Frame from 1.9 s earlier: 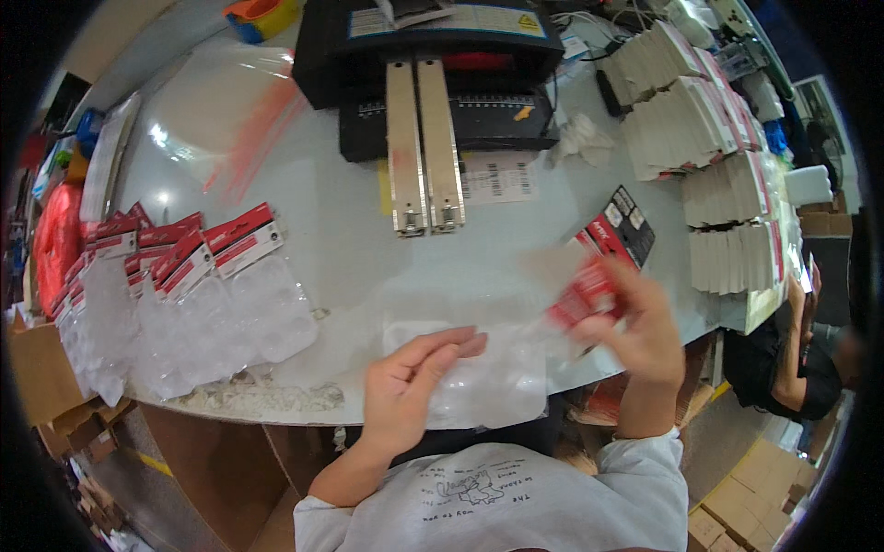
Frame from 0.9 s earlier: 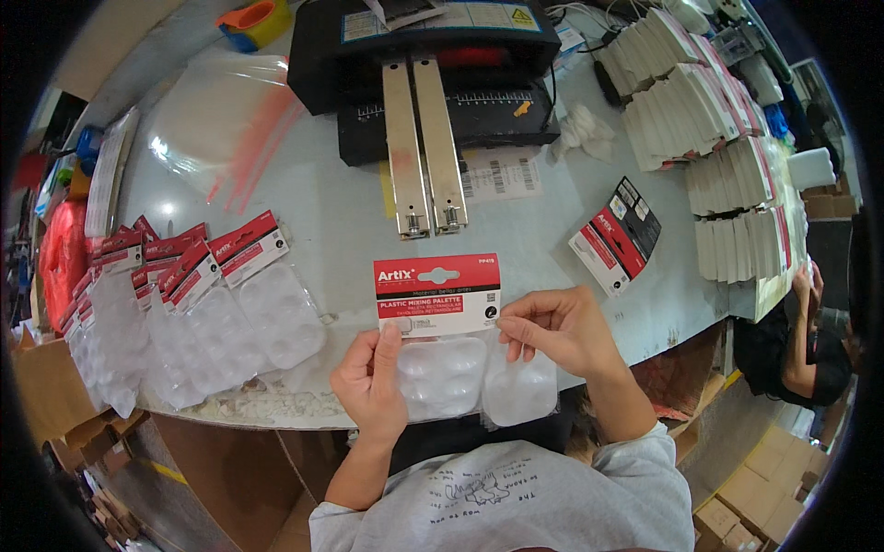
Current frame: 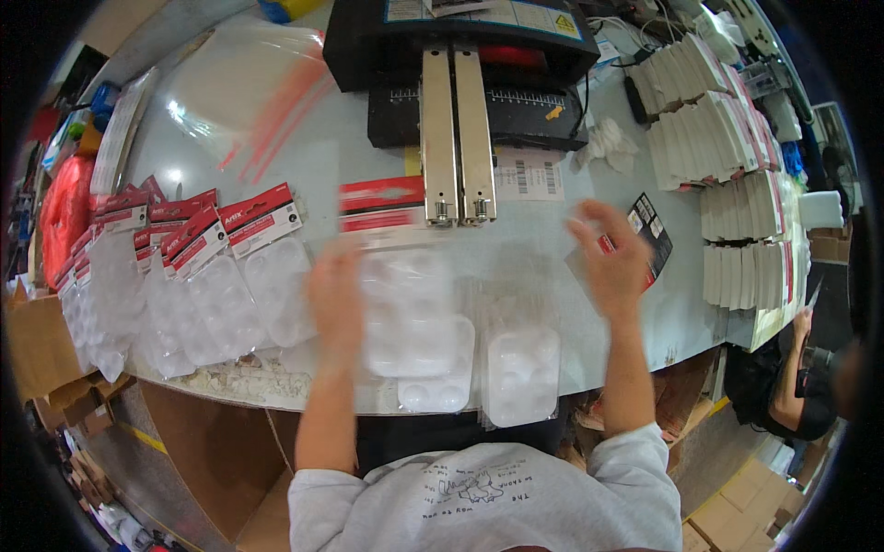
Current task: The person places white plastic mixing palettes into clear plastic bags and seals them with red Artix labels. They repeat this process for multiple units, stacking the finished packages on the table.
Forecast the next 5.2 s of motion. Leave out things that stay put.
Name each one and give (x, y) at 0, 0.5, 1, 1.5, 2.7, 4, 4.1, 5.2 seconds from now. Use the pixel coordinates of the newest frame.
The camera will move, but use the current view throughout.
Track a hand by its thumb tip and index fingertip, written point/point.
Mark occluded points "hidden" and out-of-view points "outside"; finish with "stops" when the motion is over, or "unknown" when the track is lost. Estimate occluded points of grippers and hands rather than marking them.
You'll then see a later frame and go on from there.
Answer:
red Artix header card: (383, 210) (270, 221) stops
bagged white mixing palette: (406, 310) (270, 306) stops
red Artix header card: hidden (629, 253) (612, 315) (504, 327) (435, 208) (297, 234) stops
bagged white mixing palette: (522, 373) (522, 373) (520, 379) (481, 393) (450, 303) (320, 309) stops
red Artix header card: hidden hidden hidden hidden (626, 250) (552, 307) (528, 309) (445, 259)
bagged white mixing palette: hidden hidden hidden hidden hidden (488, 381) (480, 381) (450, 347)
left hand: (339, 241)/(354, 247) (495, 338)/(478, 332) (489, 353)/(489, 359) (459, 354)/(460, 353) (394, 236)/(401, 265) (462, 345)/(474, 341) (464, 346)/(475, 342) (399, 275)/(407, 294)
right hand: (568, 222)/(589, 203) (607, 264)/(639, 236) (589, 338)/(594, 288) (505, 333)/(508, 310) (499, 226)/(490, 235) (538, 338)/(555, 294) (519, 335)/(537, 299) (503, 279)/(500, 289)

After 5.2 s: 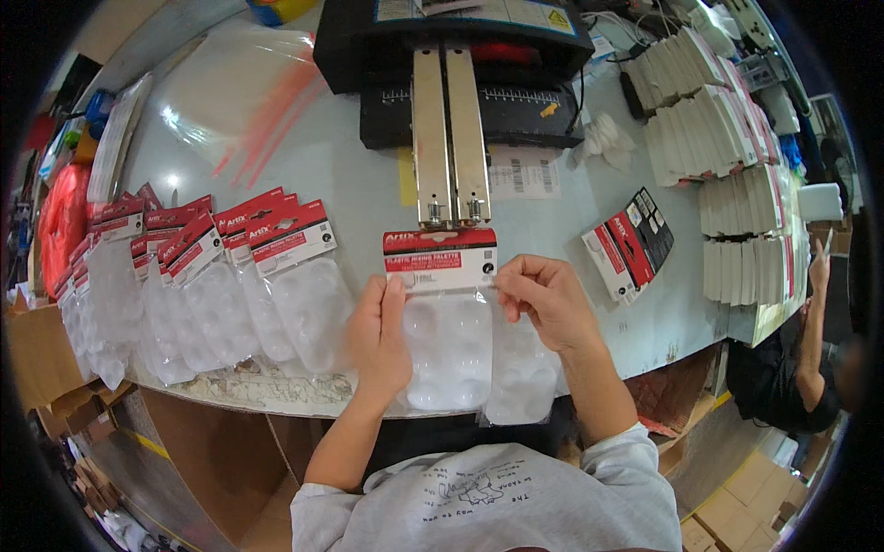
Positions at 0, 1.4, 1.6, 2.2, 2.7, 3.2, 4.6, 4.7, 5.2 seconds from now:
red Artix header card: (441, 261) (433, 209) (433, 210) (314, 187) stops
bagged white mixing palette: (447, 351) (446, 307) (448, 308) (348, 251) stops
red Artix header card: hidden hidden hidden (620, 239) (617, 247) (564, 295) (436, 232) (430, 211) (261, 213)
bagged white mixing palette: hidden (430, 386) (430, 386) (430, 386) (438, 387) (449, 374) (448, 328) (444, 306) (291, 297)
red Artix header card: hidden hidden hidden hidden (563, 266) (465, 271) stops
left hand: (394, 278)/(404, 297) (394, 228)/(401, 258) (392, 230)/(399, 258) (373, 313)/(344, 292) (407, 330)/(417, 327) (426, 337)/(435, 327) (391, 254)/(398, 274) (391, 230)/(398, 252) (291, 252)/(268, 226)
right hand: (500, 280)/(497, 290) (494, 233)/(488, 239) (498, 233)/(491, 238) (598, 263)/(644, 217) (620, 248)/(629, 219) (562, 301)/(568, 253) (497, 247)/(490, 259) (497, 228)/(490, 240) (537, 256)/(568, 219)

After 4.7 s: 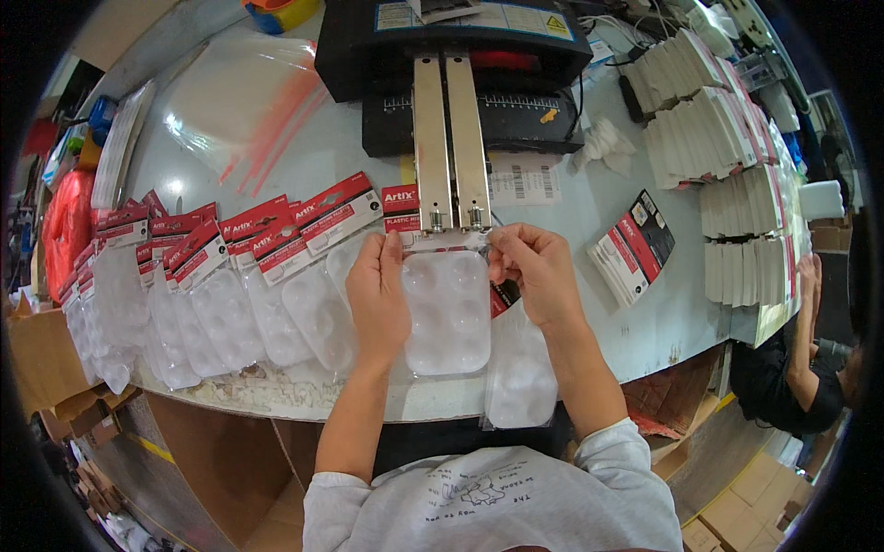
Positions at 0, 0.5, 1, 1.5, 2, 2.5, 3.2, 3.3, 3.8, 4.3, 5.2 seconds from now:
red Artix header card: (432, 218) (265, 223) (254, 213) stops
bagged white mixing palette: (446, 312) (295, 304) (272, 294) stops
red Artix header card: (503, 294) (503, 294) (571, 209) (577, 307) (500, 328) (453, 291) (431, 215) (432, 214) (301, 245) stops
bagged white mixing palette: (522, 379) (522, 379) (522, 379) (522, 380) (474, 399) (456, 377) (445, 309) (446, 307) (343, 314) stops
red Artix header card: hidden hidden hidden hidden hidden hidden hidden hidden (623, 247) (623, 251) (509, 317)
bagged white mixing palette: hidden hidden hidden hidden hidden (524, 379) (524, 379) (524, 379) (524, 379) (507, 382) (470, 400)
left hand: (393, 237)/(401, 259) (295, 259)/(273, 233) (452, 322)/(436, 298) (493, 332)/(492, 332) (464, 348)/(459, 349) (403, 325)/(416, 336) (391, 242)/(400, 269) (391, 235)/(399, 262) (399, 289)/(354, 261) (486, 335)/(476, 337) (456, 349)/(467, 347)
right hand: (498, 234)/(492, 246) (539, 261)/(569, 223) (558, 224)/(572, 195) (572, 321)/(577, 285) (513, 331)/(509, 311) (517, 322)/(513, 323) (502, 243)/(495, 254) (500, 233)/(493, 244) (608, 258)/(656, 216) (601, 276)/(656, 219) (501, 332)/(507, 299)

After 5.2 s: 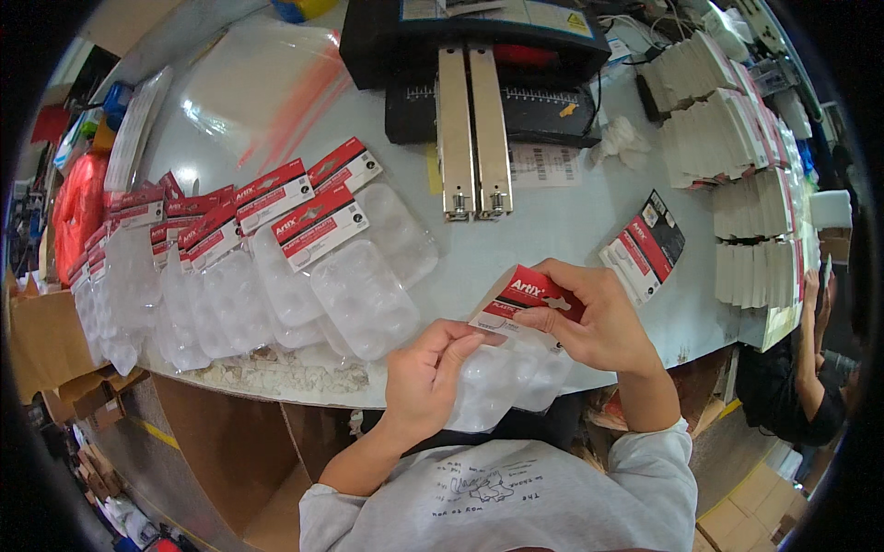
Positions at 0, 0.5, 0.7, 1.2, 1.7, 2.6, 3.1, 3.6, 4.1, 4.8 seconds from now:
red Artix header card: (526, 304) (507, 306) (467, 283) (456, 256) (459, 262) (337, 207) (284, 214) stops
bagged white mixing palette: (483, 386) (477, 376) (457, 363) (458, 347) (460, 350) (360, 306) (313, 296) stops
red Artix header card: hidden hidden hidden hidden hidden hidden (639, 249) (665, 240) (656, 249) (511, 313)
bagged white mixing palette: (541, 375) (541, 375) (541, 375) (541, 375) (541, 375) (541, 375) (540, 364) (494, 371) (451, 365) (487, 385)
left hand: (472, 335)/(483, 334) (459, 328)/(456, 332) (424, 308)/(430, 316) (412, 281)/(421, 295) (414, 285)/(423, 298) (314, 235)/(323, 233) (529, 321)/(516, 318) (476, 313)/(490, 307) (440, 317)/(455, 311) (476, 337)/(477, 341)
right hand: (518, 319)/(524, 286) (514, 312)/(516, 286) (525, 303)/(525, 298) (514, 281)/(506, 290) (515, 284)/(507, 294) (622, 223)/(650, 202) (622, 265)/(667, 214) (652, 239)/(675, 220) (657, 231)/(660, 222) (502, 320)/(527, 303)

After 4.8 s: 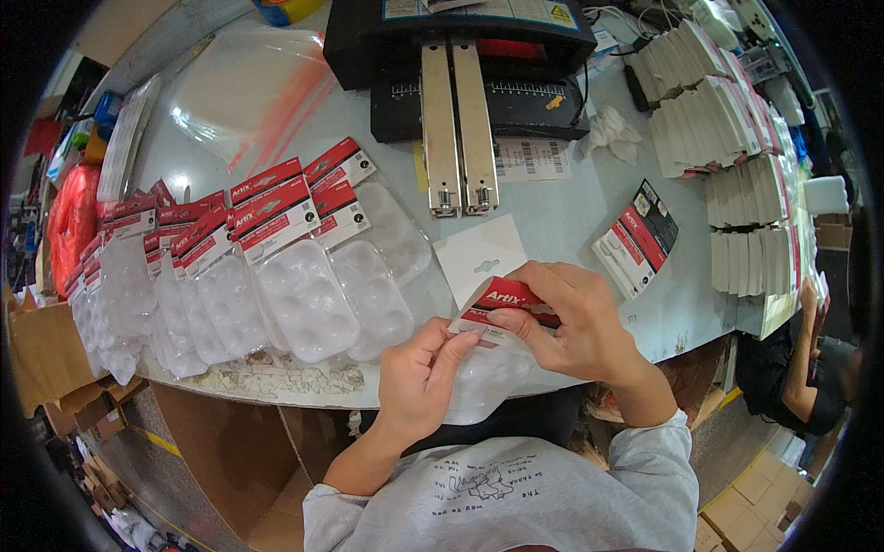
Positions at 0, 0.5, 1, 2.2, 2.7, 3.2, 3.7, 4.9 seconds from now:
red Artix header card: (341, 164) (341, 164) (341, 164) (341, 164) (341, 164) (341, 164) (258, 172) hidden
red Artix header card: (338, 214) (338, 214) (338, 214) (338, 214) (338, 214) (338, 214) (262, 229) hidden
red Artix header card: (503, 309) (497, 296) (459, 275) (441, 203) (282, 207) hidden hidden hidden
bagged white mixing palette: (482, 382) (485, 371) (459, 360) (448, 299) (306, 294) hidden hidden hidden
red Artix header card: (482, 257) (482, 257) (482, 257) (482, 257) (536, 349) (554, 270) (573, 256) (573, 256)
left hand: (470, 334)/(471, 338) (451, 324)/(454, 330) (401, 301)/(420, 311) (395, 231)/(400, 250) (509, 369)/(480, 299) (333, 304)/(276, 270) (250, 296)/(216, 256) (576, 493)/(618, 487)
right hand: (495, 316)/(519, 298) (521, 261)/(536, 260) (517, 309)/(512, 314) (505, 226)/(502, 223) (543, 369)/(548, 328) (566, 235)/(586, 196) (268, 284)/(327, 222) (510, 487)/(518, 504)

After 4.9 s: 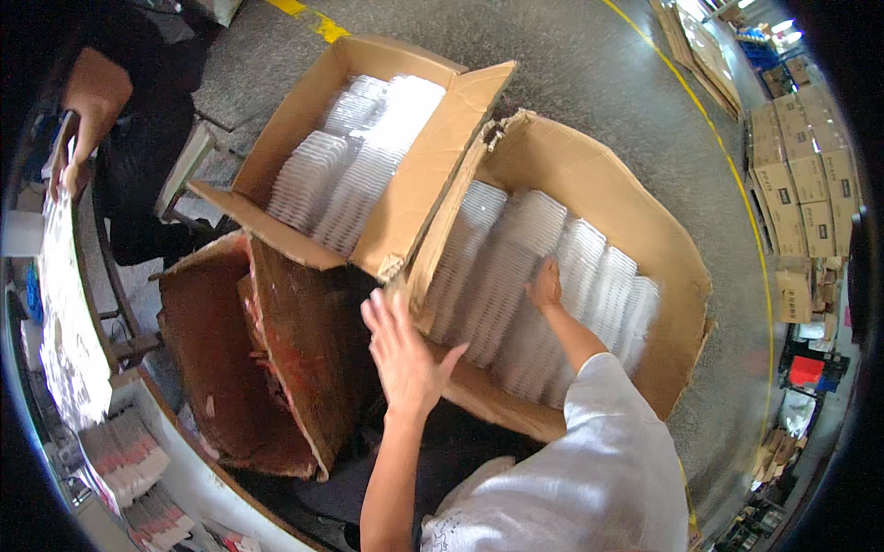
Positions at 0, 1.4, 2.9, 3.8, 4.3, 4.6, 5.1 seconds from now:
stack of bagged white palettes: (530, 235) (528, 216) outside outside stops
left hand: (449, 349)/(395, 301) (450, 360)/(374, 303) outside outside outside outside outside
right hand: (526, 285)/(546, 255) (558, 256)/(543, 176) outside outside (273, 548)/outside outside outside

